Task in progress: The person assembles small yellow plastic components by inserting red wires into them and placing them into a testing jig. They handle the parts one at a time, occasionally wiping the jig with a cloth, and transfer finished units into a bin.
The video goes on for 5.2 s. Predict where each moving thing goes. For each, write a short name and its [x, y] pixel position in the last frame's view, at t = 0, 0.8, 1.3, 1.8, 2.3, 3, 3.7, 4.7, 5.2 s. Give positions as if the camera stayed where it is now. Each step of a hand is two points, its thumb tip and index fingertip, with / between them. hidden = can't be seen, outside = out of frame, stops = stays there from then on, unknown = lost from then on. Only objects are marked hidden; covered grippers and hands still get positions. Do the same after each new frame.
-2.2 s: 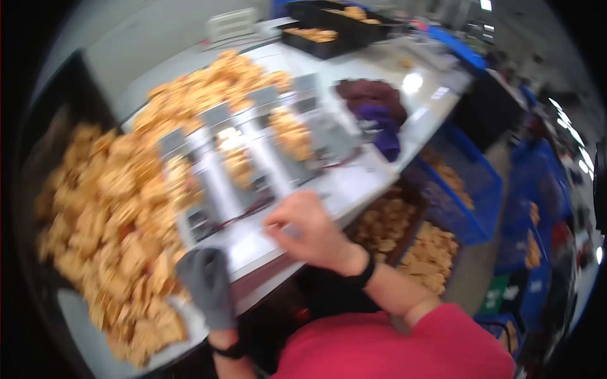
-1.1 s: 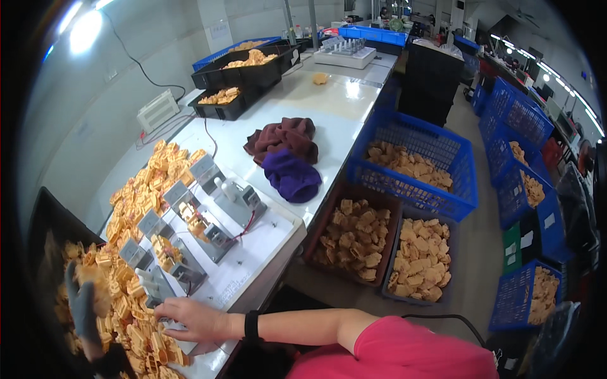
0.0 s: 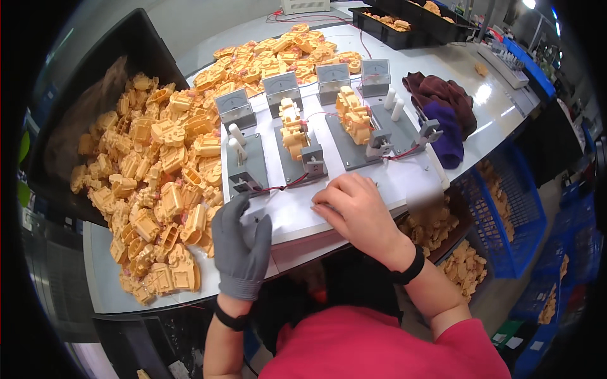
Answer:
yellow plastic gearbox: [292, 130] [292, 130] [292, 130] [292, 130] [292, 130] [292, 130] [292, 130] [292, 130] [275, 84]
left hand: [258, 224]/[236, 198] [262, 225]/[260, 215] [262, 224]/[260, 215] [263, 220]/[261, 213] [261, 219]/[261, 213] [260, 222]/[258, 215] [262, 223]/[259, 216] [286, 141]/[284, 118] [297, 87]/[288, 53]
right hand: [319, 207]/[322, 200] [318, 213]/[321, 203] [318, 213]/[322, 208] [319, 210]/[326, 198] [319, 210]/[325, 205] [317, 212]/[320, 205] [317, 209]/[320, 204] [304, 197]/[316, 153] [304, 200]/[317, 164]

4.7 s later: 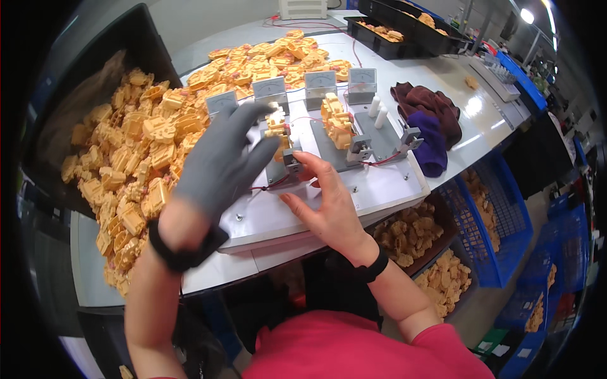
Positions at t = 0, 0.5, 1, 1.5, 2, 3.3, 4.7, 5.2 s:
yellow plastic gearbox: [277, 133] [260, 89] [378, 271] hidden hidden hidden hidden hidden
left hand: [267, 144]/[266, 122] [279, 93]/[274, 60] [280, 252]/[270, 205] [251, 235]/[255, 214] [283, 228]/[276, 213] [281, 228]/[273, 213] [260, 236]/[262, 218] [261, 236]/[263, 217]
right hand: [283, 199]/[295, 157] [282, 201]/[296, 167] [373, 272]/[374, 262] [396, 245]/[389, 241] [380, 180]/[380, 179] [370, 184]/[369, 177] [355, 196]/[357, 191] [355, 196]/[358, 191]

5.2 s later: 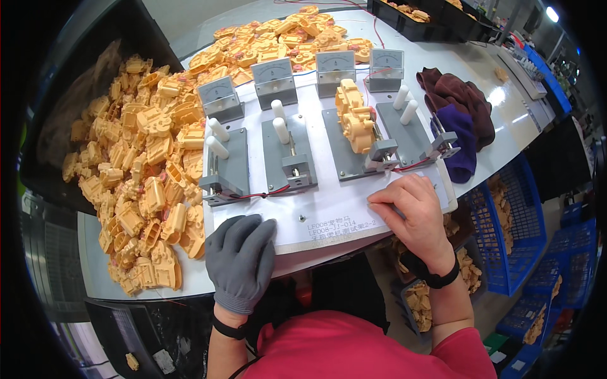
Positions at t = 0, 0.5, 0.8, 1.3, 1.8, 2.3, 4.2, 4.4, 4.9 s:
yellow plastic gearbox: [355, 117] [355, 117] [355, 117] [355, 117] [355, 117] [355, 117] [355, 117] [355, 117] [229, 143]

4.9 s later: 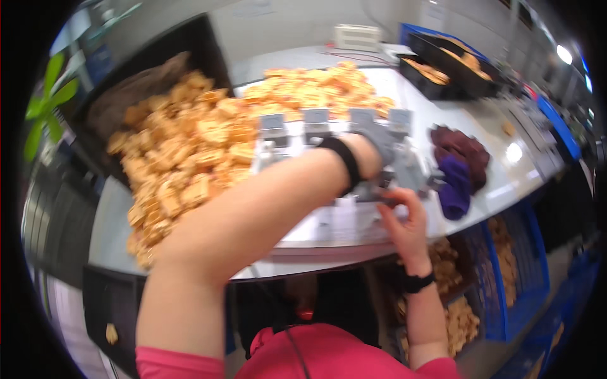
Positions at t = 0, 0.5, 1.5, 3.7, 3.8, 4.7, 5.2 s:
yellow plastic gearbox: [295, 154] [174, 156] [119, 341] stops
yellow plastic gearbox: hidden [205, 213] [218, 199] [218, 216] [219, 215] [229, 189] [257, 140]
left hand: [365, 174]/[372, 163] [189, 174]/[183, 151] [216, 210]/[214, 188] [199, 212]/[225, 207] [199, 213]/[225, 207] [205, 184]/[217, 175] [254, 138]/[247, 124]
right hand: [380, 207]/[386, 196] [405, 206]/[410, 187] [382, 224]/[395, 202] [271, 223]/[277, 186] [271, 224]/[276, 186] [270, 224]/[272, 196] [264, 225]/[266, 202]

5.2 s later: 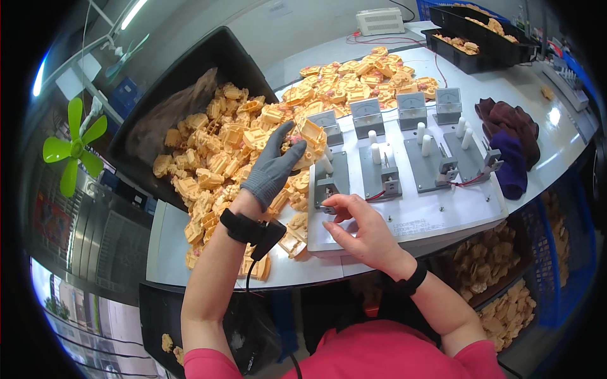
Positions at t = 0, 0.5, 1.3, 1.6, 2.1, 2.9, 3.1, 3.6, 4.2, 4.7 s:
yellow plastic gearbox: [307, 142] [317, 138] [322, 153] [324, 159] stops
yellow plastic gearbox: [296, 237] [296, 237] [296, 237] [296, 237] [301, 230] [272, 257] [270, 259] [288, 259] [325, 235] [328, 242]
left hand: [304, 141]/[293, 126] [308, 138]/[300, 124] [315, 154]/[311, 139] [319, 160]/[320, 146] [306, 257]/[300, 225] [274, 278]/[270, 254] [272, 284]/[277, 251] [298, 285]/[297, 244] [332, 256]/[326, 227] [334, 263]/[326, 234]
right hand: [328, 227]/[327, 204] [327, 229]/[325, 204] [327, 230]/[327, 203] [326, 228]/[327, 199] [341, 223]/[343, 205] [341, 221]/[342, 218] [340, 218]/[341, 215] [341, 222]/[342, 216] [317, 163]/[331, 155] [312, 158]/[321, 134]

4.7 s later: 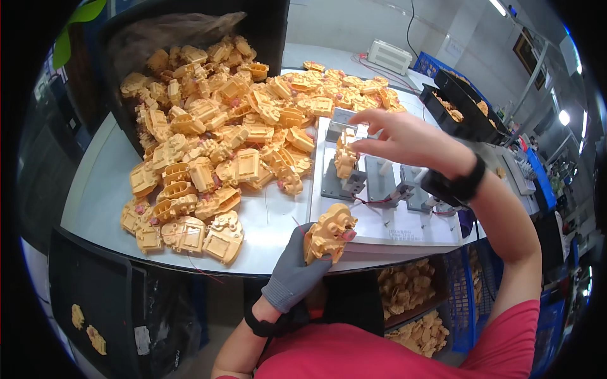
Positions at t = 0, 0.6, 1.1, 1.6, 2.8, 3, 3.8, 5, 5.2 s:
yellow plastic gearbox: [330, 233] [351, 253] [366, 245] [364, 225] [368, 128] [382, 126] [380, 159] [386, 162] [386, 162]
yellow plastic gearbox: [224, 237] [224, 237] [224, 237] [224, 237] [224, 237] [224, 237] [224, 237] [263, 224] [262, 224]
left hand: [328, 256]/[315, 226] [350, 267]/[336, 240] [338, 249]/[335, 235] [351, 258]/[343, 223] [343, 124]/[351, 107] [360, 120]/[368, 107] [366, 188]/[392, 163] [263, 249]/[261, 224] [259, 249]/[256, 225]
right hand: [353, 147]/[355, 130] [377, 243]/[363, 226] [389, 241]/[376, 224] [348, 285]/[362, 259] [388, 216]/[390, 200] [388, 216]/[391, 201] [386, 217]/[390, 201] [381, 216]/[384, 215] [388, 213]/[391, 212]

